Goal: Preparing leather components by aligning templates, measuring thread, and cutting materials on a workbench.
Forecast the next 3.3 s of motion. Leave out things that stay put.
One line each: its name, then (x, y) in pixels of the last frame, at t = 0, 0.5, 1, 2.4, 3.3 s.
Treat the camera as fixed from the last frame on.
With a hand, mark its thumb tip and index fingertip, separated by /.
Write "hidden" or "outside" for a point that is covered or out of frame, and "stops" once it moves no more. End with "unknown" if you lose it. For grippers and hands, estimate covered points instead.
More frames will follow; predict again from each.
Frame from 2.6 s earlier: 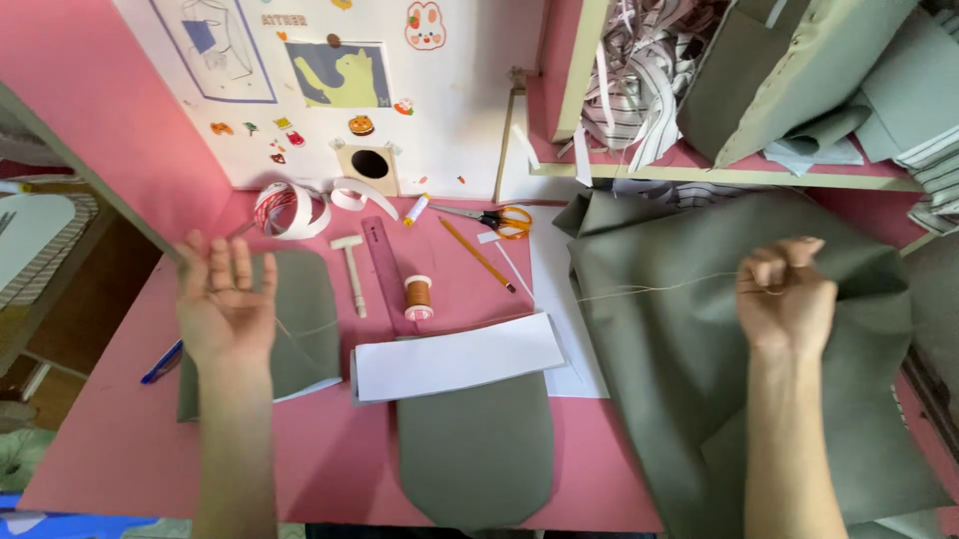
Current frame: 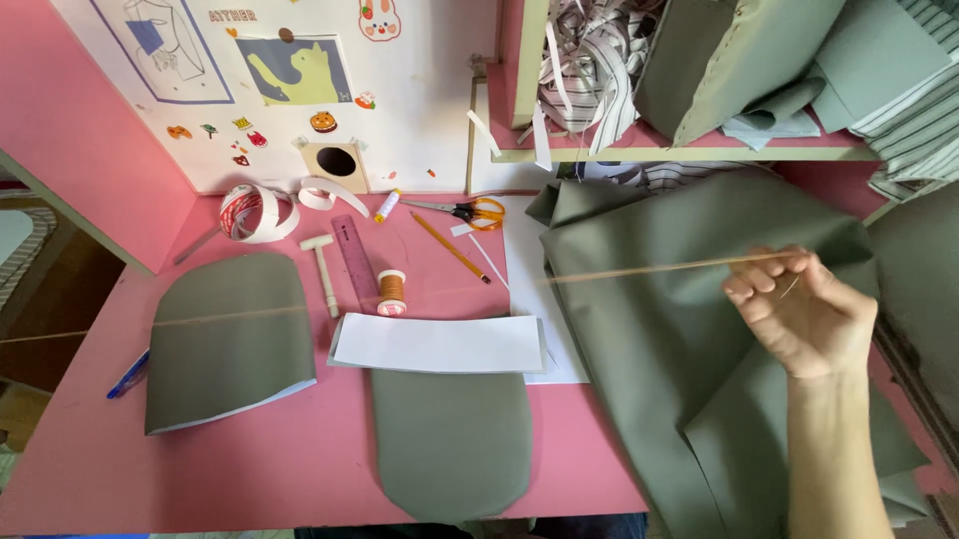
tan thread with needle: (450, 289) (474, 280) (402, 336) (540, 259) (522, 343)
right hand: (811, 266)/(800, 267) (913, 204)/(915, 188) (684, 263)/(679, 255) (782, 207)/(780, 203) (626, 283)/(622, 242)

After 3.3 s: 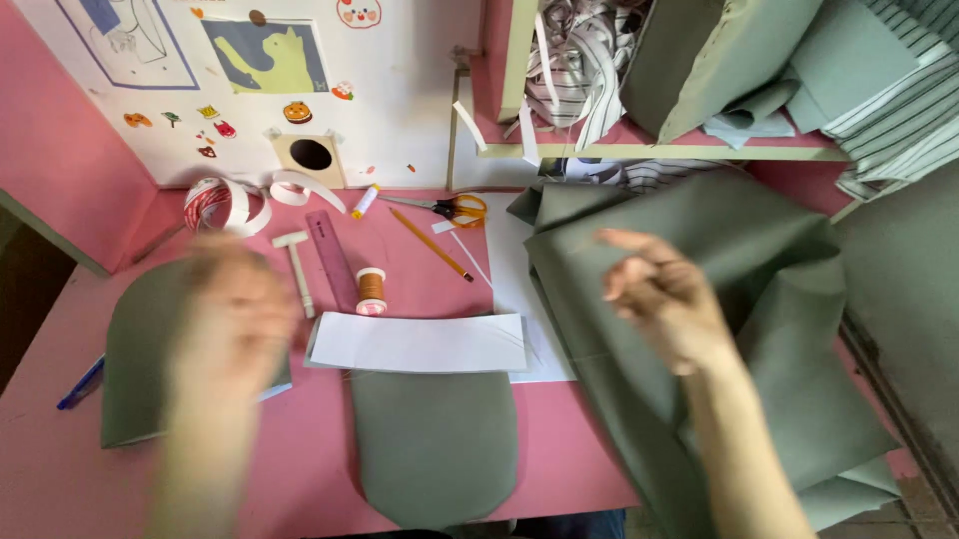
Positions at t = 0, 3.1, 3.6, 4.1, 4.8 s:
tan thread with needle: (509, 341) (409, 274) (381, 286) (302, 354) (469, 361)
right hand: (613, 279)/(607, 238) (712, 269)/(712, 259) (686, 309)/(672, 306) (580, 429)/(589, 438) (514, 316)/(498, 314)

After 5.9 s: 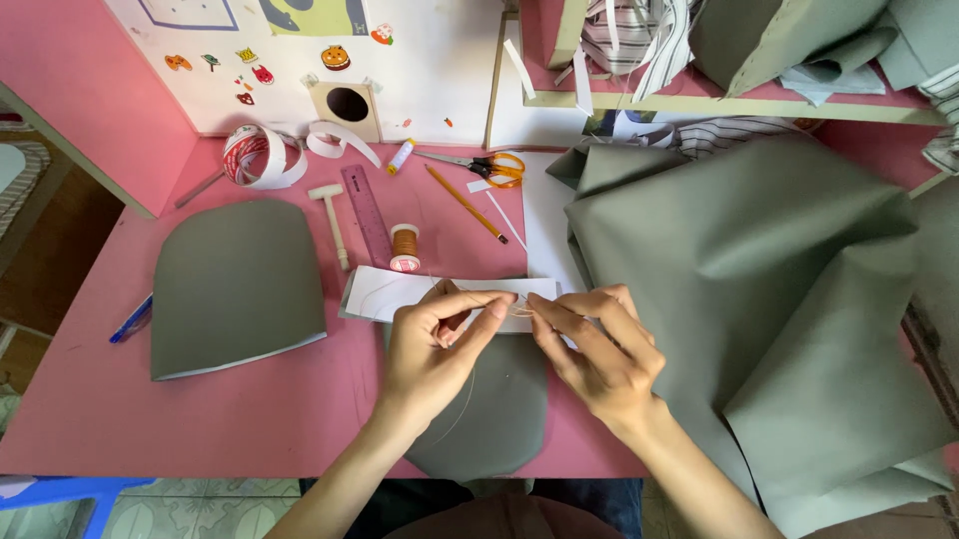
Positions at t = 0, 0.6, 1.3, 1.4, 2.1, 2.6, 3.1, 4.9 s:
tan thread with needle: (474, 367) (474, 373) (486, 377) (487, 378) (501, 372) (501, 376) (514, 341) (408, 322)
left hand: (504, 311)/(511, 300) (507, 304)/(511, 300) (513, 308)/(515, 307) (513, 308)/(515, 308) (543, 298)/(545, 292) (543, 305)/(548, 300) (524, 316)/(542, 337) outside/(5, 293)
right hand: (540, 303)/(535, 316) (525, 303)/(524, 294) (579, 253)/(567, 253) (581, 250)/(568, 254) (555, 264)/(554, 262) (590, 238)/(580, 244) (603, 232)/(593, 236) (770, 273)/(760, 270)

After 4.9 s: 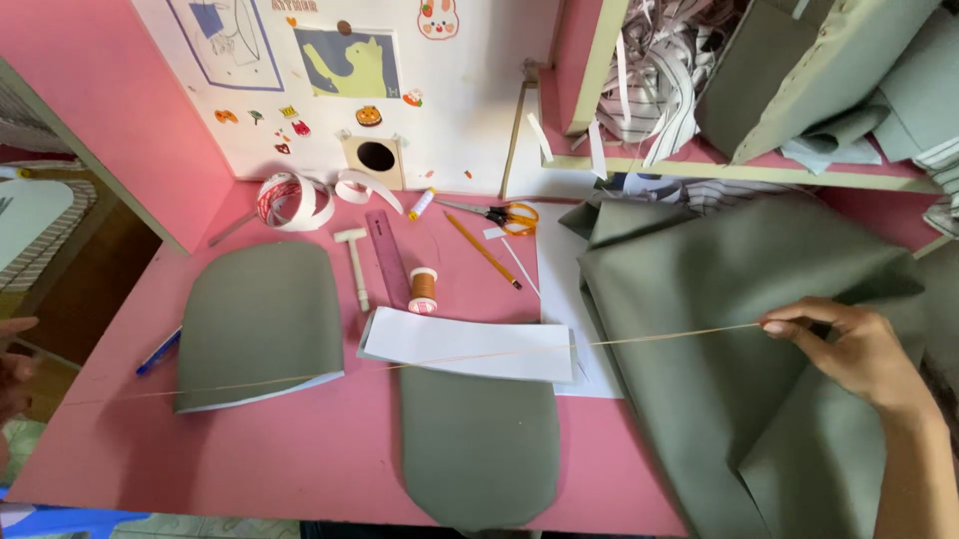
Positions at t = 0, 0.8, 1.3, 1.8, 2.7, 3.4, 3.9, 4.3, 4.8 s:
tan thread with needle: (420, 362) (432, 362) (465, 389) (459, 365) (447, 372) (453, 383) (449, 389) (446, 384) (437, 372)
orange-handled scissors: (498, 216) (498, 216) (498, 216) (498, 216) (529, 265) (503, 320) (503, 323) (505, 321) (534, 260)
right hand: (775, 328)/(765, 324) (767, 315)/(753, 320) (478, 311)/(471, 299) (528, 238)/(514, 222) (531, 298)/(537, 289) (501, 340)/(512, 367) (508, 349)/(514, 365) (499, 341)/(521, 366) (550, 295)/(555, 275)

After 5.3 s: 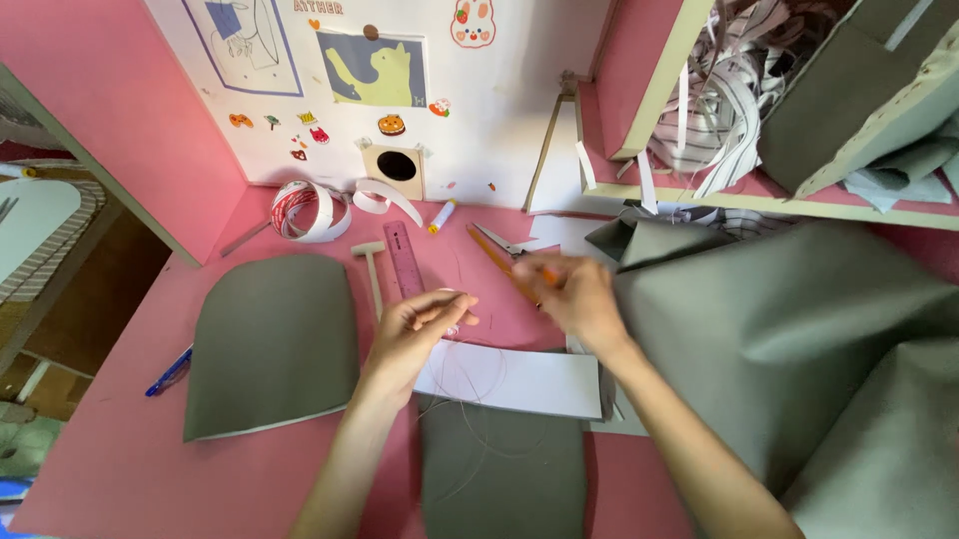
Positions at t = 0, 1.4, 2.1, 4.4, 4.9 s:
tan thread with needle: (466, 412) (562, 411) (652, 474) (599, 440) (545, 514)
left hand: (469, 298)/(476, 293) (44, 300)/(29, 258) (602, 535)/(617, 401) (153, 469)/(151, 470) (357, 393)/(333, 400)
right hand: (521, 271)/(518, 259) outside/(940, 359) (753, 456)/(741, 452) unknown

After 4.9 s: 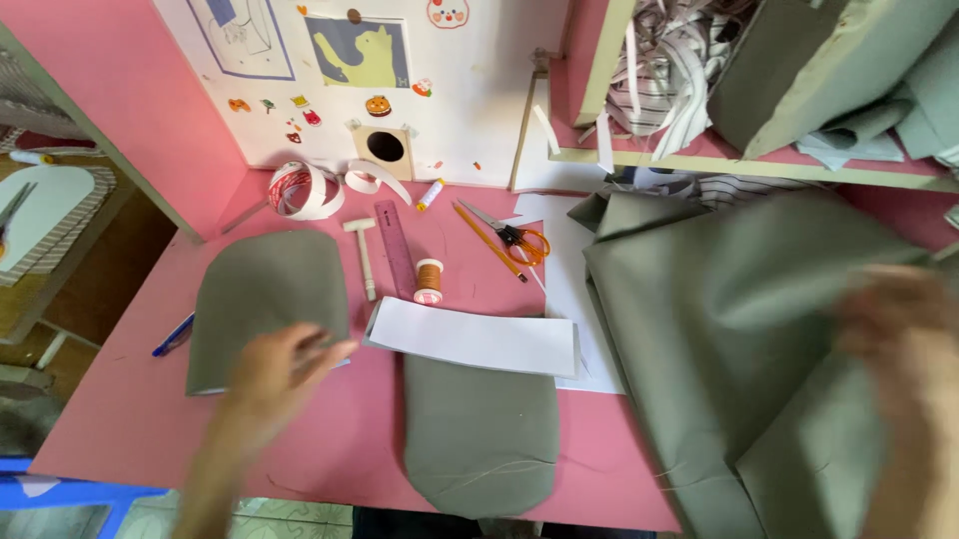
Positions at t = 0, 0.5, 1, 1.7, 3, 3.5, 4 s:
tan thread with needle: (524, 467) (607, 465) (612, 462) (611, 473) (611, 485) stops
white-backed leather strip: (472, 337) (471, 333) (467, 350) (472, 359) (464, 349) (469, 342) (505, 304)
rounded green leather panel: (481, 431) (481, 431) (481, 431) (481, 431) (482, 432) (482, 421) (509, 341)
left hand: (343, 347)/(323, 356) (413, 328)/(393, 301) (407, 348)/(389, 327) (413, 356)/(400, 328) (409, 338)/(410, 309) (401, 331)/(403, 303) (411, 296)/(403, 281)
right hand: (820, 295)/(816, 276) (581, 315)/(572, 309) (583, 321)/(570, 315) (547, 338)/(555, 326) (544, 323)/(542, 312) (558, 313)/(553, 301) (642, 288)/(638, 282)

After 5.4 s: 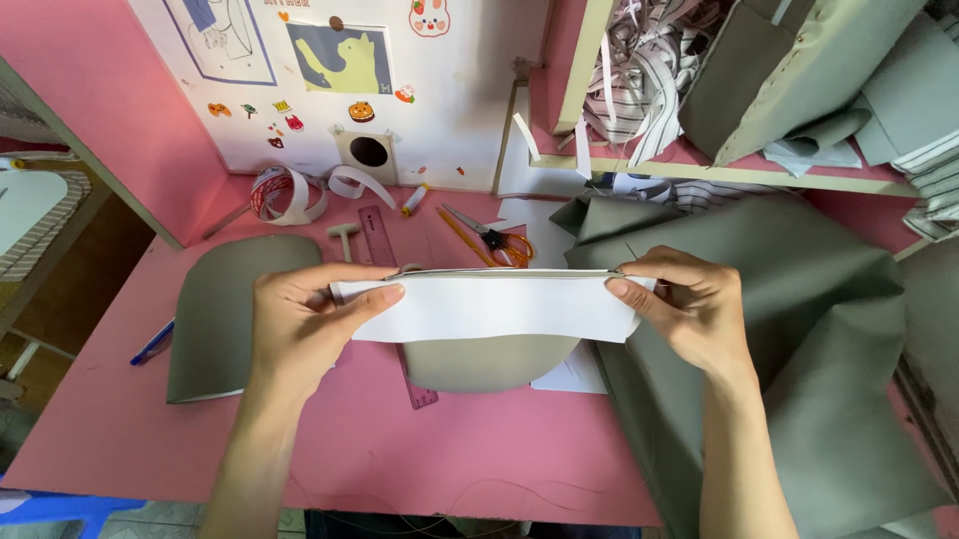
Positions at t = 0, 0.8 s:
rounded green leather panel: (489, 355) (481, 391)
left hand: (397, 296)/(385, 276) (392, 300)/(410, 280)
right hand: (613, 281)/(614, 279) (584, 293)/(577, 278)

